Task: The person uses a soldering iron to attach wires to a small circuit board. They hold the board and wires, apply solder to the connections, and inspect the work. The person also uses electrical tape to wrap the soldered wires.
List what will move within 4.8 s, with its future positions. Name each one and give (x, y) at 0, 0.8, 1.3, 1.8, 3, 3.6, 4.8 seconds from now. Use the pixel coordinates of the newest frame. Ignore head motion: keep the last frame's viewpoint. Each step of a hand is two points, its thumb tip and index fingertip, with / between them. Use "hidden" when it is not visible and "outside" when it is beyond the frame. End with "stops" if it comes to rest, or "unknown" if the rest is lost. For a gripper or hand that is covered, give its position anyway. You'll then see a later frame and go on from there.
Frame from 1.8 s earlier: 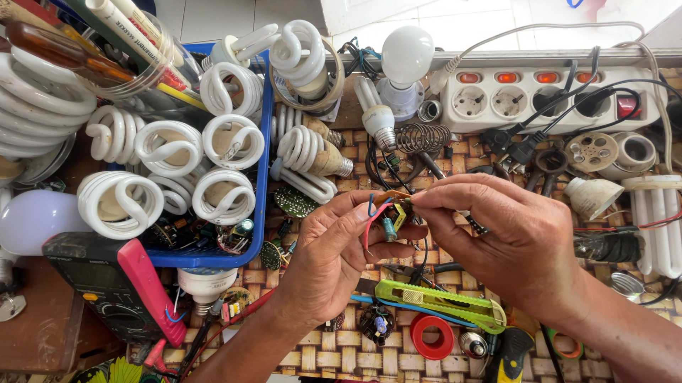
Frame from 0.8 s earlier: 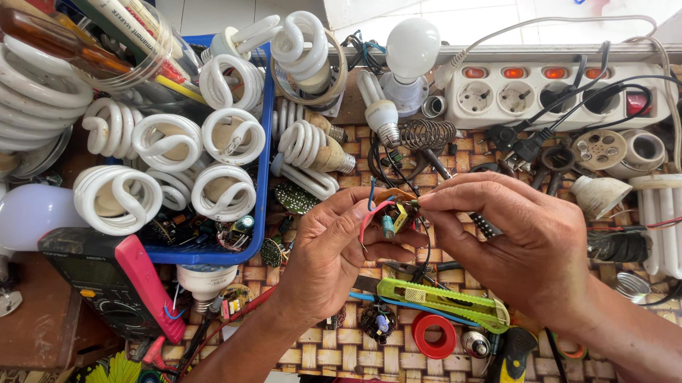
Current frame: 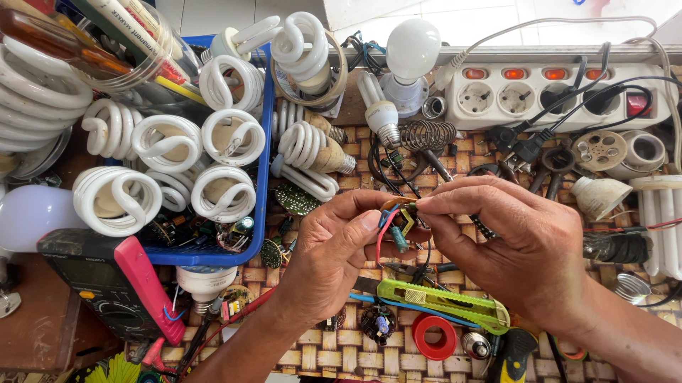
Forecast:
right hand: (425, 211)/(426, 211) (416, 230)/(420, 217) (415, 228)/(420, 213) (419, 222)/(422, 211) (429, 207)/(420, 197) (418, 206)/(415, 199) (419, 218)/(417, 209)

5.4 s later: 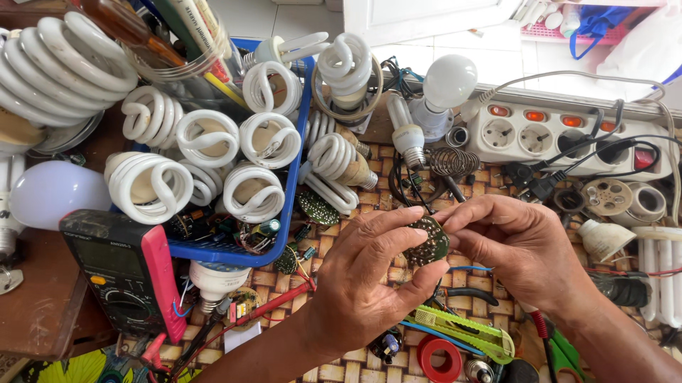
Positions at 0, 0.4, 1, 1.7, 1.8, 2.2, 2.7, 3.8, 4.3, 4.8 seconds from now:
small round circuit board with wires: (426, 240) (428, 243) (429, 245) (425, 244) (424, 244) (423, 239) (455, 242) (464, 236) stops
left hand: (441, 261)/(420, 237) (444, 266)/(423, 241) (446, 270)/(426, 243) (439, 262)/(425, 243) (437, 262)/(426, 240) (438, 260)/(426, 234) (469, 267)/(462, 235) (481, 256)/(466, 222) (480, 252)/(465, 224) (478, 250)/(463, 219)
right hand: (452, 241)/(448, 233) (454, 241)/(454, 236) (455, 241)/(451, 236) (452, 244)/(448, 237) (451, 243)/(448, 240) (452, 240)/(448, 233) (478, 246)/(477, 234) (487, 239)/(485, 229) stops

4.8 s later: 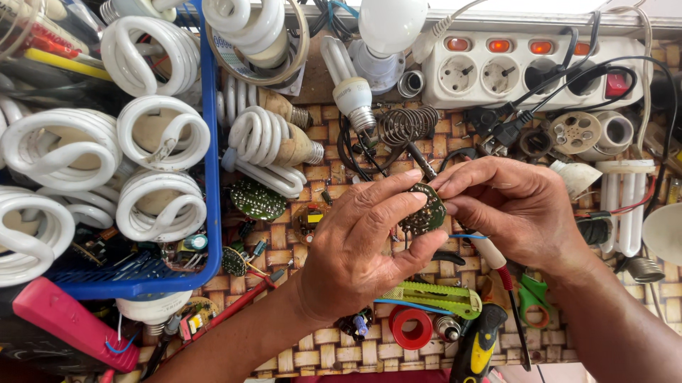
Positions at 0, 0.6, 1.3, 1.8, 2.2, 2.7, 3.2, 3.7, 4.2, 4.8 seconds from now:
left hand: (440, 231)/(419, 202) (436, 233)/(425, 200) (413, 214)/(428, 194) (407, 201)/(421, 196) (409, 204)/(423, 200) (410, 201)/(429, 212) (416, 216)/(441, 199) (421, 211)/(437, 196) (422, 213)/(443, 200) (416, 208)/(428, 184)
right hand: (448, 209)/(443, 199) (450, 209)/(444, 199) (447, 223)/(455, 203) (456, 208)/(447, 191) (451, 212)/(449, 196) (455, 207)/(443, 192) (462, 199)/(448, 184) (452, 204)/(444, 192) (457, 212)/(455, 201) (482, 190)/(485, 177)

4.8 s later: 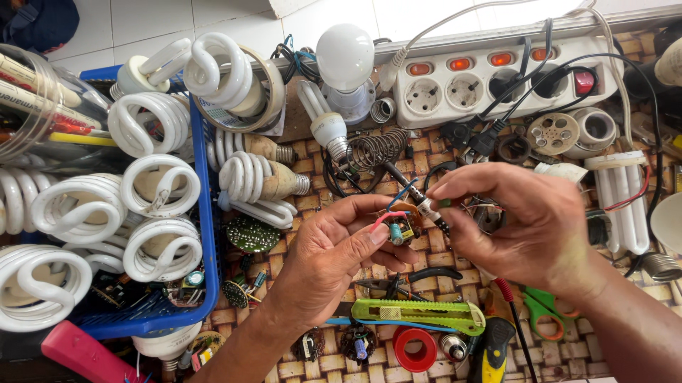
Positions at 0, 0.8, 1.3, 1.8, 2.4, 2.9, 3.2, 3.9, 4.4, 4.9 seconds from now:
small round circuit board with wires: (400, 226) (396, 219) (397, 220) (400, 225) (401, 227) (399, 226) (391, 222) (381, 204) (382, 204) (388, 210)
left hand: (384, 229)/(399, 204) (371, 222)/(392, 204) (386, 235)/(396, 207) (393, 235)/(406, 212) (389, 236)/(405, 213) (386, 232)/(402, 214) (378, 225)/(392, 211) (368, 216)/(386, 195) (373, 217)/(382, 190) (378, 229)/(384, 191)
right hand: (443, 205)/(444, 193) (423, 224)/(415, 219) (420, 222)/(416, 220) (435, 212)/(422, 198) (436, 200)/(422, 192) (420, 224)/(409, 201) (419, 243)/(410, 232) (439, 196)/(423, 186) (416, 246)/(404, 219) (446, 214)/(435, 203)

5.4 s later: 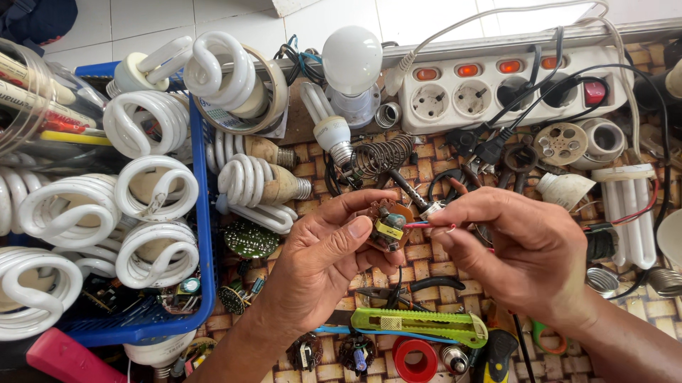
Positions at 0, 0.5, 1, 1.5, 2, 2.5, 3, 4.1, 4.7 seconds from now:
small round circuit board with wires: (389, 224) (386, 227) (388, 229) (397, 235) (399, 224) (397, 225) (396, 227) (399, 227) (406, 235)
left hand: (365, 226)/(392, 199) (365, 232)/(393, 199) (377, 233)/(390, 202) (389, 242)/(398, 211) (391, 241)/(393, 207) (398, 250)/(380, 209) (403, 256)/(384, 211) (407, 262)/(390, 220) (385, 235)/(401, 224)
right hand: (442, 237)/(437, 224) (441, 229)/(436, 222) (437, 225)/(430, 212) (433, 212)/(429, 197) (443, 211)/(434, 197) (433, 223)/(432, 211) (427, 226)/(426, 223) (428, 241)/(420, 232) (430, 246)/(424, 239)

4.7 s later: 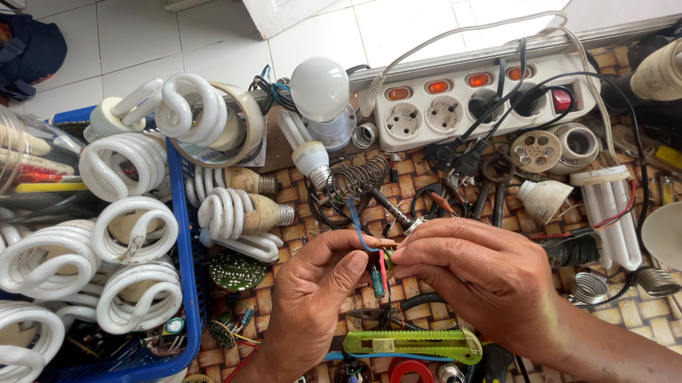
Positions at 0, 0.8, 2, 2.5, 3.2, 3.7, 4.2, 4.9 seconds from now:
small round circuit board with wires: (382, 257) (384, 258) (388, 256) (376, 256) (364, 259) (378, 261) stops
left hand: (362, 259)/(379, 246) (365, 262)/(376, 248) (378, 283)/(375, 267) (382, 284)/(372, 227) (389, 276)/(361, 235) (384, 280)/(378, 230) (387, 282)/(384, 239) (388, 287)/(377, 247)
right hand: (405, 268)/(399, 261) (409, 273)/(399, 261) (404, 275)/(405, 260) (404, 264)/(404, 253) (395, 271)/(385, 240) (407, 251)/(400, 236) (405, 254)/(410, 241) (404, 255)/(401, 244)

